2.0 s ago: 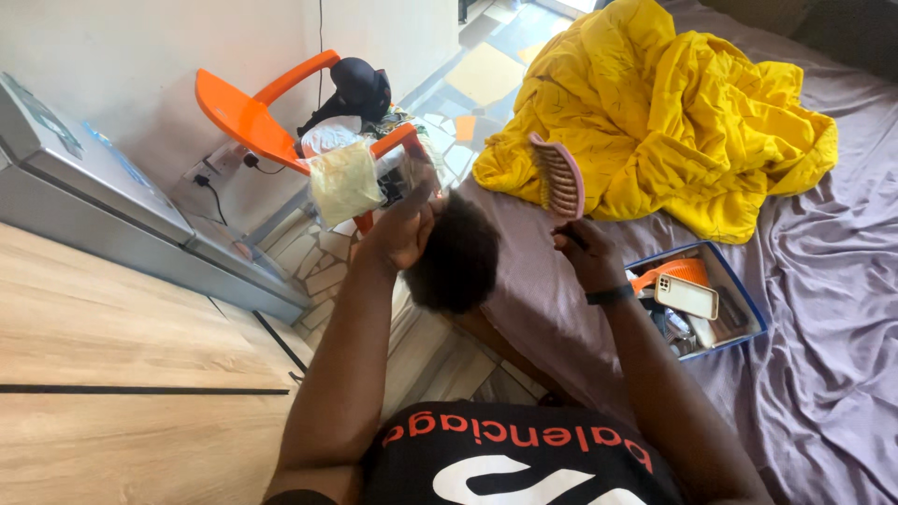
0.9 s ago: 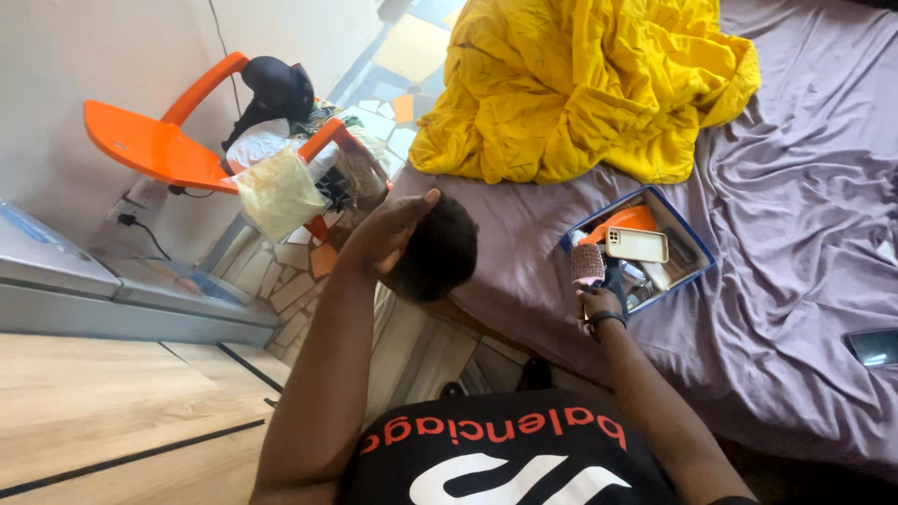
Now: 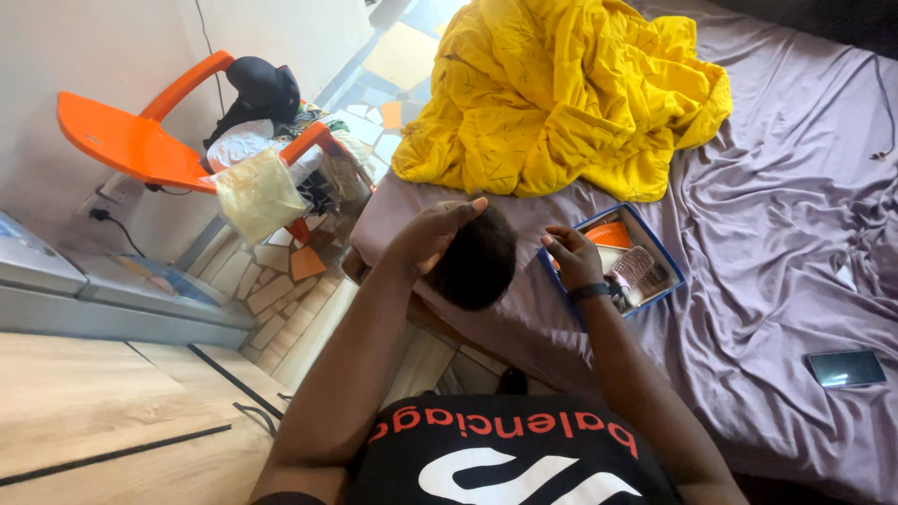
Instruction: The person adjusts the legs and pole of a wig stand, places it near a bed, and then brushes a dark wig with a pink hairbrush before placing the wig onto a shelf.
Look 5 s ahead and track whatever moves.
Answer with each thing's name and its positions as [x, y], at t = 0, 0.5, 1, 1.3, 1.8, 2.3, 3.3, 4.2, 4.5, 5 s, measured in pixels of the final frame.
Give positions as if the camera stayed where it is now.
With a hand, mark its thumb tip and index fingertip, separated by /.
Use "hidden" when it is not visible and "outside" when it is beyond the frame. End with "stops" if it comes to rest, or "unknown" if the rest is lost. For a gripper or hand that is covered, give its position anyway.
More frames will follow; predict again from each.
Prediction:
straight dark wig: [474, 262] [423, 273] [386, 321] [421, 319] [426, 312] [427, 298] [468, 253] [516, 241] [583, 254] [779, 293]
left hand: [476, 201]/[490, 216] [414, 216]/[437, 229] [379, 244]/[398, 244] [382, 262]/[398, 237] [407, 253]/[410, 249] [408, 237]/[411, 220] [421, 207]/[463, 183] [531, 260]/[520, 219] [608, 233]/[616, 215] [837, 216]/[838, 213]
right hand: [546, 240]/[548, 230] [470, 255]/[473, 227] [417, 291]/[419, 275] [427, 287]/[423, 274] [451, 284]/[443, 266] [462, 253]/[452, 245] [538, 229]/[480, 208] [557, 247]/[542, 217] [632, 294]/[637, 215] [778, 375]/[703, 301]

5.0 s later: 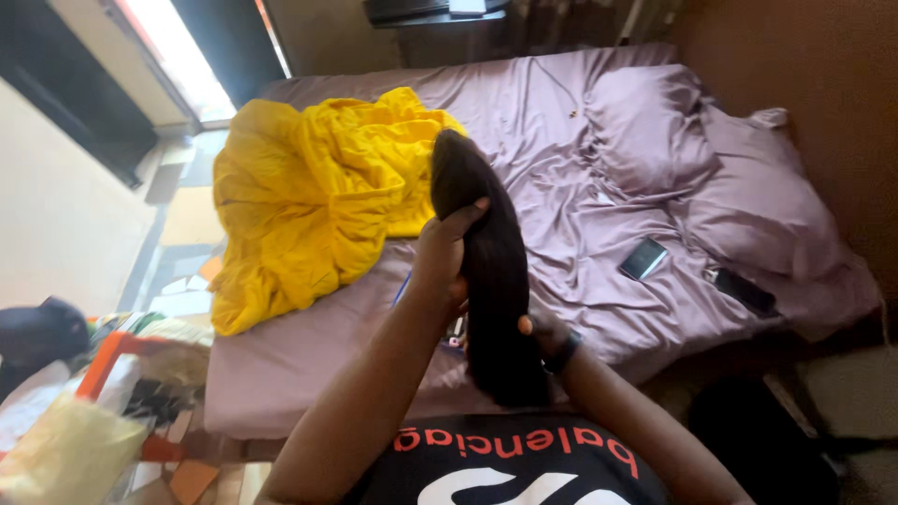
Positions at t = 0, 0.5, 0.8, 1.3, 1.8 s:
straight dark wig: [494, 269] [616, 305] [757, 408] outside outside
left hand: [480, 204]/[487, 199] [629, 203]/[644, 211] [825, 303]/[832, 308] outside unknown
right hand: [526, 327]/[469, 301] [623, 386]/[597, 335] outside/[700, 444] outside outside

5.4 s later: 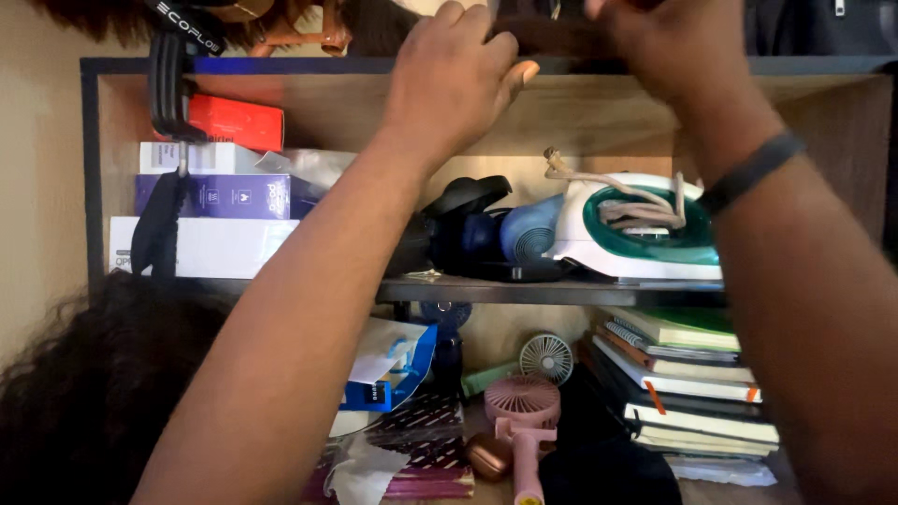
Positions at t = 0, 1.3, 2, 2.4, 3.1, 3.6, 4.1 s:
straight dark wig: [550, 35] [509, 34] [499, 35] hidden hidden hidden hidden
left hand: [532, 75]/[502, 57] [481, 111]/[446, 37] [506, 144]/[511, 52] [496, 260]/[487, 199] outside outside unknown
right hand: [607, 6]/[603, 0] [622, 57]/[640, 47] [534, 119]/[553, 69] [517, 238]/[518, 194] outside outside outside

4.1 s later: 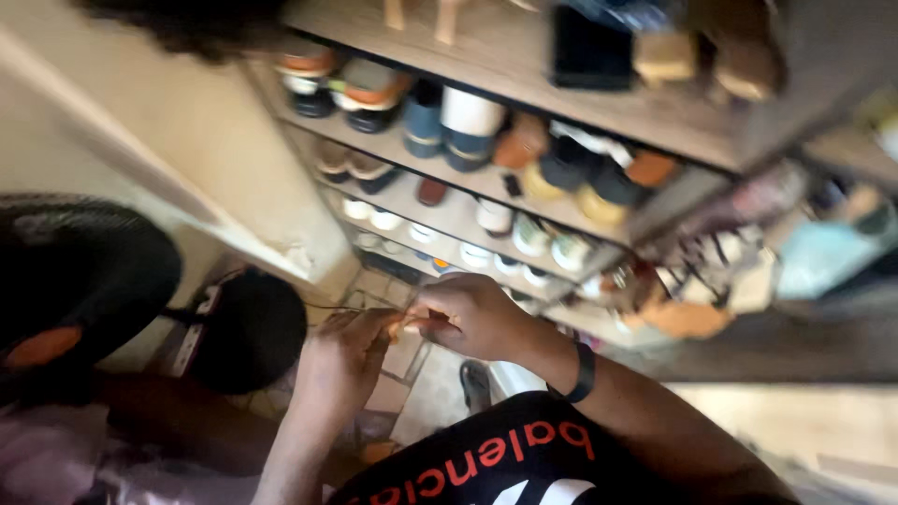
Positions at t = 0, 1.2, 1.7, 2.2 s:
left hand: [390, 329]/[393, 315] outside outside outside
right hand: [418, 331]/[414, 316] outside outside outside

